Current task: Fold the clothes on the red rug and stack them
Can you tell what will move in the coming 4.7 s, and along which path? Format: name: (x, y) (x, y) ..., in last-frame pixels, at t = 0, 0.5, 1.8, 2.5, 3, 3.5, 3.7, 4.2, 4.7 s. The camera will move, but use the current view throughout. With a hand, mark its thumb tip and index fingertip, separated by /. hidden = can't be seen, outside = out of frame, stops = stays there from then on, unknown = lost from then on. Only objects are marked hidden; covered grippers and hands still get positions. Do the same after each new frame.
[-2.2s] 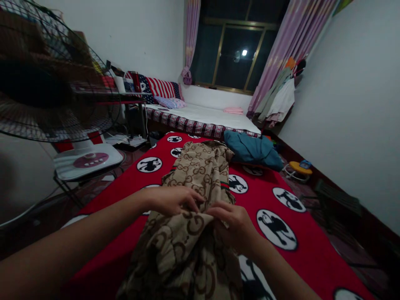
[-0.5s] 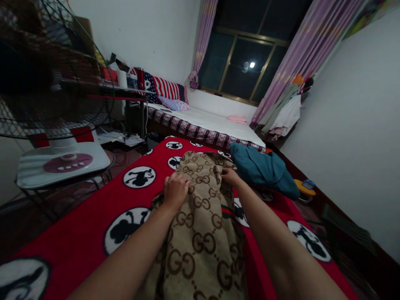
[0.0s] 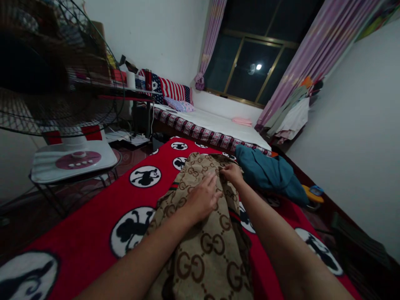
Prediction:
brown patterned jacket: (203, 229) (203, 232) (213, 230) (210, 224) (208, 221) (209, 221) (207, 223) (207, 225) (204, 227)
left hand: (217, 192)/(217, 179) (220, 211)/(219, 189) (219, 186)/(218, 182) (211, 189)/(215, 190) (204, 181)/(210, 185) (207, 176)/(212, 183) (201, 181)/(211, 177) (216, 188)/(216, 189) (216, 192)/(217, 184)

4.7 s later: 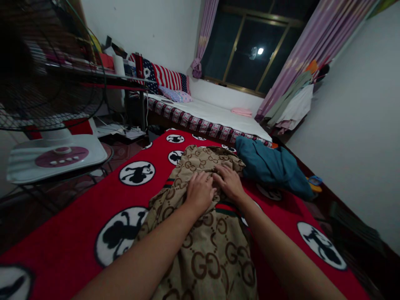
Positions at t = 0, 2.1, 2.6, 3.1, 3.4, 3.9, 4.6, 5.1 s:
brown patterned jacket: (203, 225) (192, 260) (200, 230) (205, 212) (208, 199) (203, 207) (202, 211) (200, 202)
left hand: (215, 188)/(216, 180) outside unknown
right hand: (218, 174)/(215, 168) outside unknown

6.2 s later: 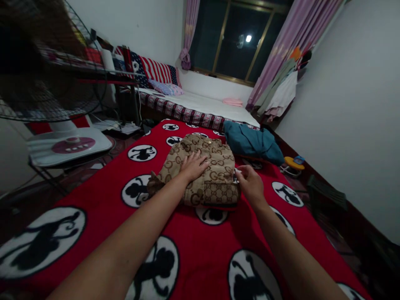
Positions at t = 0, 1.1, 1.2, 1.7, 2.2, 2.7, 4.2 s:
left hand: (209, 163)/(207, 156) (161, 169)/(156, 172) (163, 171)/(158, 173) (204, 174)/(206, 160) (192, 165)/(190, 158) (184, 137)/(182, 137) (172, 163)/(161, 165)
right hand: (231, 171)/(233, 172) (210, 173)/(208, 170) (210, 173)/(208, 169) (210, 173)/(208, 168) (203, 175)/(198, 164) (203, 175)/(199, 164) (206, 173)/(207, 165)

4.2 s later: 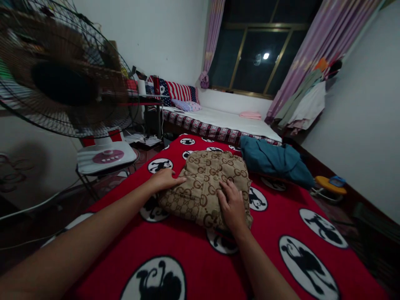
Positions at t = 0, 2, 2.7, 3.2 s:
brown patterned jacket: (206, 189) (230, 209) (245, 225) (249, 222)
left hand: (186, 179)/(176, 179) outside (217, 182)/(221, 172) (254, 188)/(252, 176)
right hand: (220, 192)/(221, 183) (274, 215)/(272, 210) (288, 193)/(283, 188) (260, 195)/(262, 182)

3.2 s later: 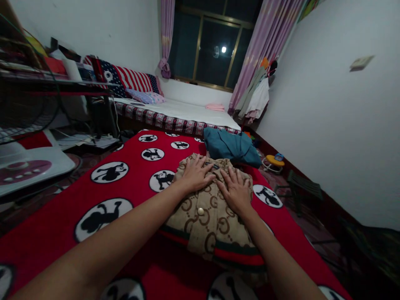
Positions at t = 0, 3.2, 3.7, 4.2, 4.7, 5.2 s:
brown patterned jacket: (212, 210) (266, 114) (252, 125) (241, 132) (235, 137) (231, 139)
left hand: (214, 178)/(213, 166) (191, 195)/(197, 192) stops
right hand: (220, 183)/(222, 171) (271, 116)/(271, 117) unknown

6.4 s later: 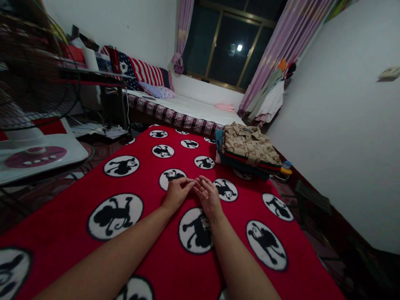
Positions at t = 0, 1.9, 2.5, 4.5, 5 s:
brown patterned jacket: (250, 147) (250, 146) (248, 146) (145, 152) (117, 143)
stack of folded clothes with teal garment: (241, 166) (244, 165) (243, 164) (172, 137) (152, 136)
left hand: (195, 182)/(197, 183) (195, 185)/(198, 185) (195, 186)/(199, 187) (156, 153)/(141, 145) (114, 141)/(93, 134)
right hand: (202, 181)/(202, 177) (275, 157)/(268, 161) (268, 159)/(261, 158) (198, 141)/(203, 139) (166, 147)/(180, 148)

